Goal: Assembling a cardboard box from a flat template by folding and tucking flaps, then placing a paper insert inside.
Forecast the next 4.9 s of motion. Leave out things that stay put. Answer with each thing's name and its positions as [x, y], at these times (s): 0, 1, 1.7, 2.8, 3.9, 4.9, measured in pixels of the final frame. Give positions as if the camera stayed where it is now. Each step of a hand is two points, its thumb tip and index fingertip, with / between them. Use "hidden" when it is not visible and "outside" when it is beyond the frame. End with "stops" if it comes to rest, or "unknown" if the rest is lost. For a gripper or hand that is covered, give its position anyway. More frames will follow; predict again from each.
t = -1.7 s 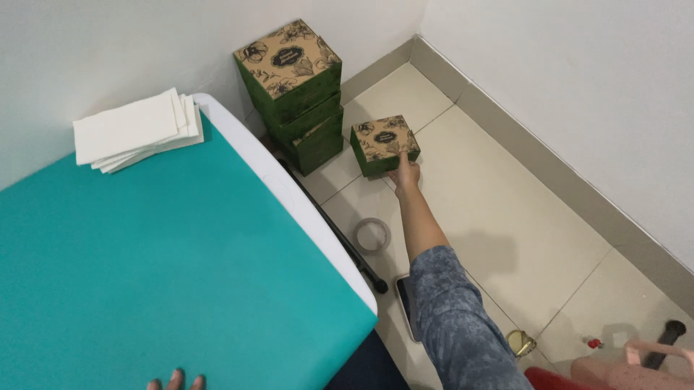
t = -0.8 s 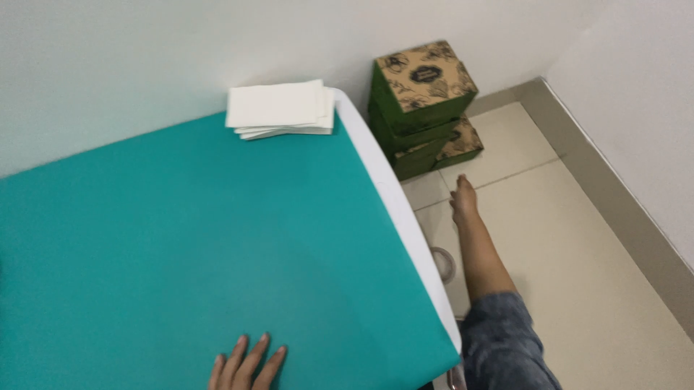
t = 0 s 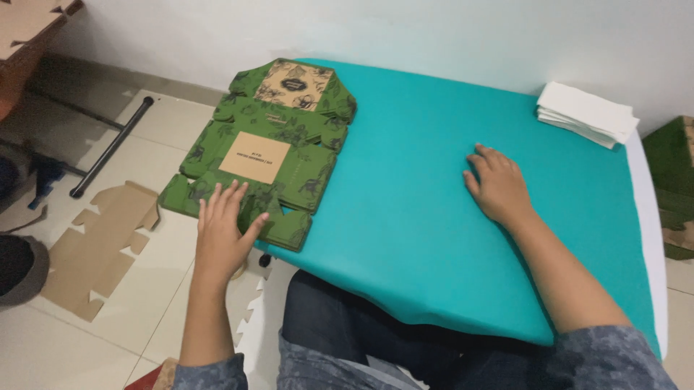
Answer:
green and brown cardboard box template: [266, 146] [279, 137] [335, 99] [459, 180] [465, 155] [475, 159]
left hand: [270, 217]/[247, 186] [251, 213]/[258, 210] [265, 135]/[279, 113] [428, 295]/[445, 290] [421, 190]/[408, 172] [444, 239]/[442, 202]
right hand: [466, 173]/[470, 158] [310, 230]/[297, 208] [389, 147]/[420, 97] [530, 177]/[570, 156] [480, 209]/[499, 199] [437, 249]/[447, 211]

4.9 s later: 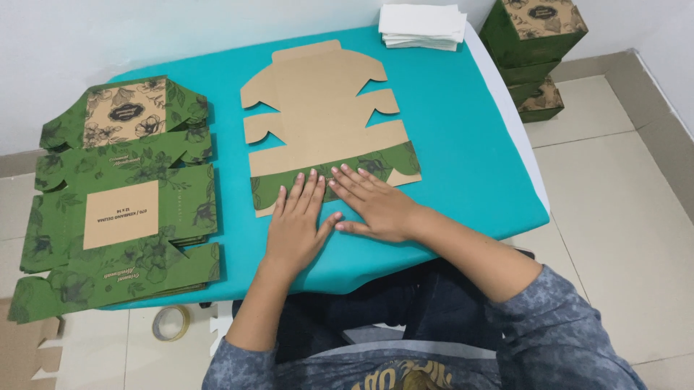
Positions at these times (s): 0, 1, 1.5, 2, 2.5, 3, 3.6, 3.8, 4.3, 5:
green and brown cardboard box template: [327, 125] [327, 133] [325, 146] [338, 145] [338, 152] [338, 153] [338, 151] [335, 159] [336, 142] [348, 155]
left hand: [341, 215]/[323, 180] [286, 232]/[225, 194] [265, 171]/[259, 174] [291, 168]/[259, 129] [345, 224]/[322, 198] [351, 236]/[321, 197] [311, 212]/[267, 175] [282, 191]/[239, 174] [286, 203]/[208, 163] [297, 174]/[276, 142]
right hand: [337, 230]/[331, 186] [365, 180]/[358, 165] [354, 110]/[360, 94] [334, 203]/[329, 173] [340, 217]/[336, 187] [345, 232]/[338, 201] [416, 176]/[434, 151] [411, 180]/[421, 171] [438, 147]/[426, 138] [413, 151]/[425, 124]

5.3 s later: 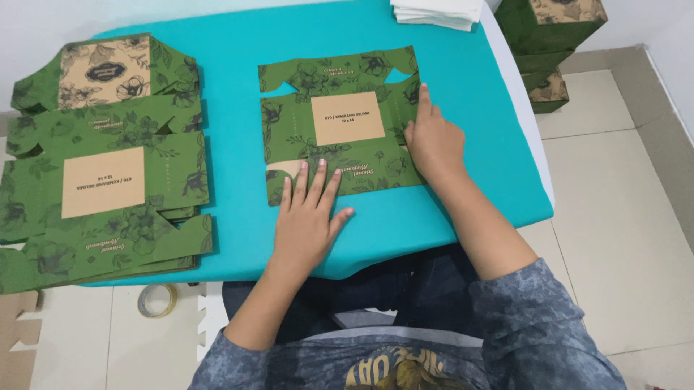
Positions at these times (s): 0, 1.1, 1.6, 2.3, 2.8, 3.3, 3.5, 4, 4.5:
green and brown cardboard box template: [345, 127] [348, 127] [412, 28] [363, 144] [369, 140] stops
left hand: [354, 210]/[340, 172] [333, 226]/[328, 188] [301, 225]/[290, 170] [284, 224]/[294, 207] [282, 186]/[257, 161] [272, 194]/[269, 182] [270, 196]/[268, 183] [271, 195]/[268, 184] [306, 213]/[295, 176]
right hand: [414, 126]/[426, 89] [421, 107]/[438, 91] [501, 39]/[504, 42] [346, 239]/[341, 203] [292, 198]/[295, 191] [289, 206]/[283, 196] [291, 239]/[282, 203] [311, 224]/[299, 201] [400, 200]/[374, 166]

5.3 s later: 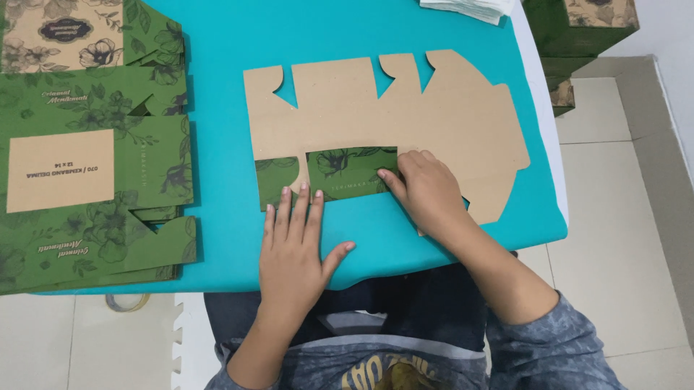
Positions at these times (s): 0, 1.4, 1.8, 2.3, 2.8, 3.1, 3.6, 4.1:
left hand: [357, 245]/[321, 194] [346, 235]/[321, 191] [371, 228]/[328, 181] [423, 234]/[392, 183] [424, 233]/[401, 187] [422, 231]/[400, 186] [423, 234]/[401, 187] [425, 236]/[401, 191]
right hand: [381, 173]/[400, 181] [365, 217]/[372, 189] [449, 192]/[430, 169] [445, 207]/[438, 182] [426, 175]/[441, 173] [426, 176]/[425, 160] [444, 204]/[429, 177] [480, 191]/[458, 169]

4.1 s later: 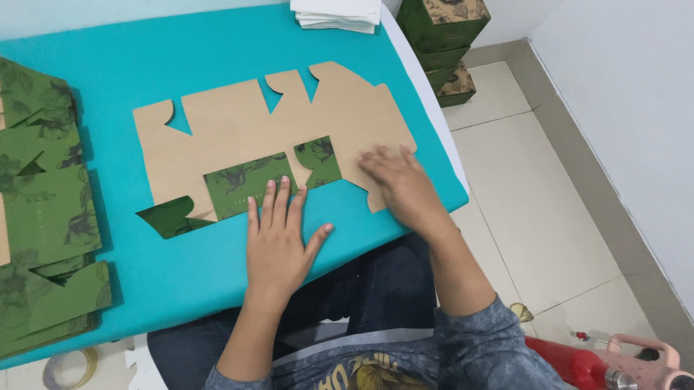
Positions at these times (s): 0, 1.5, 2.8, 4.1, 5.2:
green and brown cardboard box template: [271, 144] [274, 143] [269, 147] [257, 144] [301, 155]
left hand: [333, 226]/[305, 190] [378, 214]/[351, 176] [241, 224]/[241, 208] [238, 257]/[236, 225] [209, 223]/[189, 202]
right hand: [381, 176]/[358, 161] [362, 191]/[352, 168] [311, 251]/[305, 240] [313, 269]/[301, 240] [319, 234]/[310, 207]

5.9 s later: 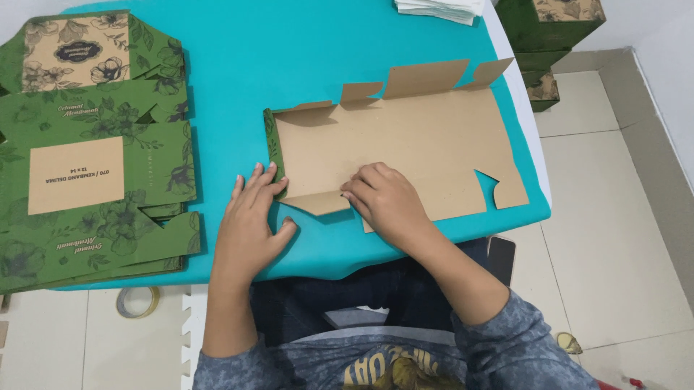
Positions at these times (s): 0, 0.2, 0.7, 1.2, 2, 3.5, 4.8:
green and brown cardboard box template: [396, 143] [395, 144] [397, 143] [402, 146] [403, 144] [405, 133] [407, 135]
left hand: [287, 221]/[287, 180] [285, 195]/[286, 181] [283, 191]/[291, 185] [318, 203]/[303, 188] [348, 212]/[334, 189] [357, 186]/[333, 184] [395, 212]/[403, 192]
right hand: [345, 194]/[346, 190] [343, 183]/[347, 178] [293, 222]/[292, 192] [336, 210]/[337, 192] [401, 209]/[398, 171] [395, 190]/[385, 178] [492, 191]/[489, 163]

